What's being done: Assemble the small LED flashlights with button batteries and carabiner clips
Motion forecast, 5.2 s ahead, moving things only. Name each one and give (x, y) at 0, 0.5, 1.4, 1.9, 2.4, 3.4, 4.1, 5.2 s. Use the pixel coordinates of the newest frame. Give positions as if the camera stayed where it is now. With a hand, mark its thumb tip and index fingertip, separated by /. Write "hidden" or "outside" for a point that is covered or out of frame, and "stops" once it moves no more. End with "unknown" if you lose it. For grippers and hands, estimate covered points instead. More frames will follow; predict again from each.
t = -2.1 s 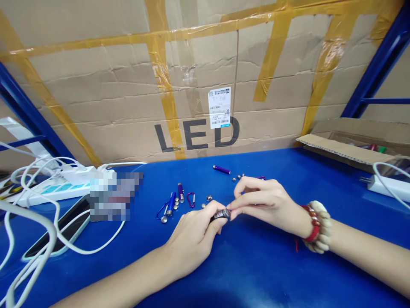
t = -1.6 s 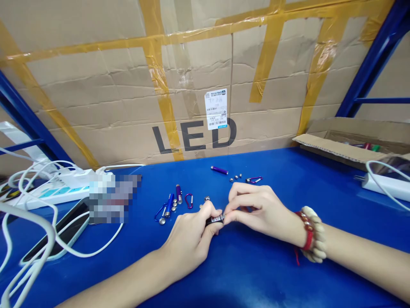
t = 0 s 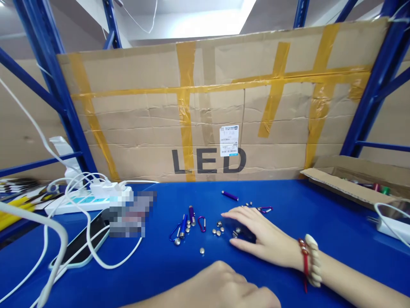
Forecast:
black flashlight body with label: hidden hidden (265, 306) (261, 307) (259, 303) (253, 295) (236, 253) (233, 250)
left hand: outside outside/(270, 304) outside/(266, 306) outside/(266, 306) outside/(265, 301) (266, 303)/(269, 296) (249, 255)/(250, 257) (237, 224)/(236, 237)
right hand: (232, 242)/(221, 216) (232, 251)/(218, 227) (235, 243)/(225, 215) (234, 263)/(218, 225) (233, 245)/(223, 229) (233, 235)/(223, 232) (232, 241)/(227, 236) (235, 244)/(230, 240)

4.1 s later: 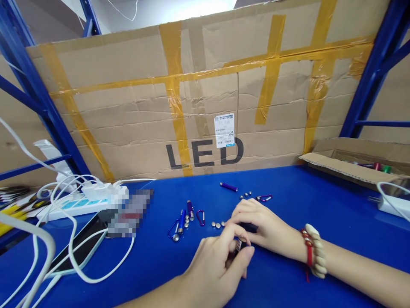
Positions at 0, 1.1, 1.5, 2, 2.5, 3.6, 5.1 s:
black flashlight body with label: (236, 246) (232, 243) (234, 246) (224, 242) (225, 243) (216, 234) (217, 239)
silver button battery: hidden hidden hidden (240, 223) (242, 223) (222, 224) hidden
left hand: (249, 247)/(250, 249) (234, 216)/(235, 229) (241, 222)/(241, 235) (227, 214)/(229, 229) (230, 217)/(232, 230) (219, 208)/(220, 220) (219, 209)/(223, 224)
right hand: (231, 233)/(226, 229) (235, 236)/(229, 233) (236, 242)/(234, 239) (238, 225)/(255, 242) (242, 208)/(263, 225) (237, 228)/(224, 216) (234, 229)/(227, 219)

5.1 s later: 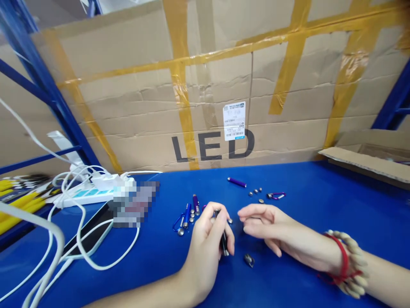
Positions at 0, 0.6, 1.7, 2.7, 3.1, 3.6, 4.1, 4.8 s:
black flashlight end cap: (249, 260) (249, 260) (242, 240) (244, 240) (243, 238) (244, 237) (244, 237) (243, 231)
right hand: (242, 229)/(234, 216) (242, 240)/(232, 238) (235, 249)/(236, 242) (236, 255)/(240, 243) (234, 248)/(235, 242) (236, 244)/(236, 241) (237, 243)/(236, 241) (236, 235)/(234, 236)

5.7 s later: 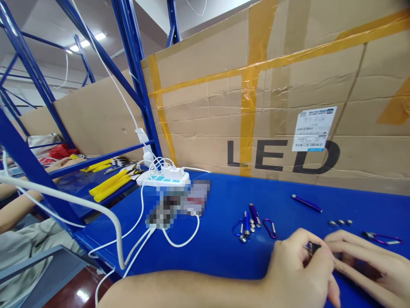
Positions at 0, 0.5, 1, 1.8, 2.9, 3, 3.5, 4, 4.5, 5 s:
black flashlight body with label: (313, 251) (311, 248) (315, 264) (323, 259) (356, 290) (353, 289) (343, 284) (325, 262) (332, 264) (336, 266)
black flashlight end cap: hidden hidden (328, 253) hidden (361, 263) stops
silver button battery: hidden hidden hidden (360, 261) (381, 296) (377, 295) (371, 290) (353, 264) (360, 267) (368, 272)
left hand: (327, 251)/(331, 258) (321, 247)/(329, 255) (330, 241)/(328, 251) (351, 261)/(355, 281) (365, 294)/outside (363, 294)/outside (347, 284)/outside (343, 264)/(362, 275) (349, 267)/(355, 291) (348, 270)/(362, 291)

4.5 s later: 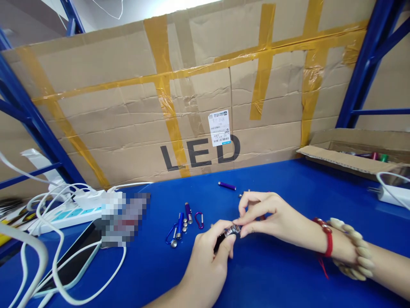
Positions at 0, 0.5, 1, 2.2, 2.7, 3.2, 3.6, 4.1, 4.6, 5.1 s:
black flashlight body with label: (226, 234) (228, 235) (231, 239) (232, 243) (229, 237) (227, 234) (224, 232) (229, 240) (232, 243) (234, 245)
left hand: (234, 231)/(238, 249) (234, 234)/(242, 246) (234, 239)/(243, 249) (236, 243)/(251, 237) (233, 239)/(242, 232) (228, 238)/(237, 225) (226, 233)/(237, 233) (234, 238)/(240, 247) (234, 243)/(239, 251) (235, 246)/(242, 258)
right hand: (239, 235)/(234, 229) (240, 233)/(238, 229) (237, 240)/(242, 235) (237, 237)/(255, 248) (233, 233)/(255, 238) (228, 227)/(243, 231) (232, 230)/(229, 224) (244, 231)/(239, 234) (246, 233)/(241, 238) (243, 252)/(244, 242)

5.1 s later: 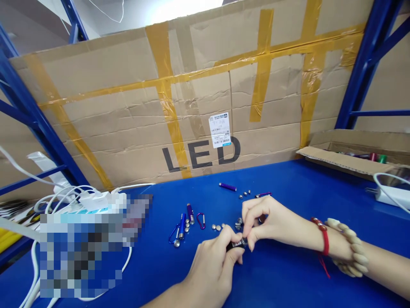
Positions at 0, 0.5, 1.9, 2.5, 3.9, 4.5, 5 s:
black flashlight body with label: (235, 245) (233, 244) (265, 299) (270, 307) (249, 271) (257, 284) (255, 284)
left hand: (236, 245)/(242, 257) (232, 243)/(238, 252) outside/(285, 292) outside/(282, 301) (262, 275)/(266, 268) outside/(274, 272) (276, 307)/(273, 278)
right hand: (243, 251)/(244, 242) (238, 246)/(243, 242) (237, 214)/(242, 216) (235, 206)/(241, 212) (227, 218)/(238, 228) (189, 248)/(180, 240) (180, 250)/(179, 247)

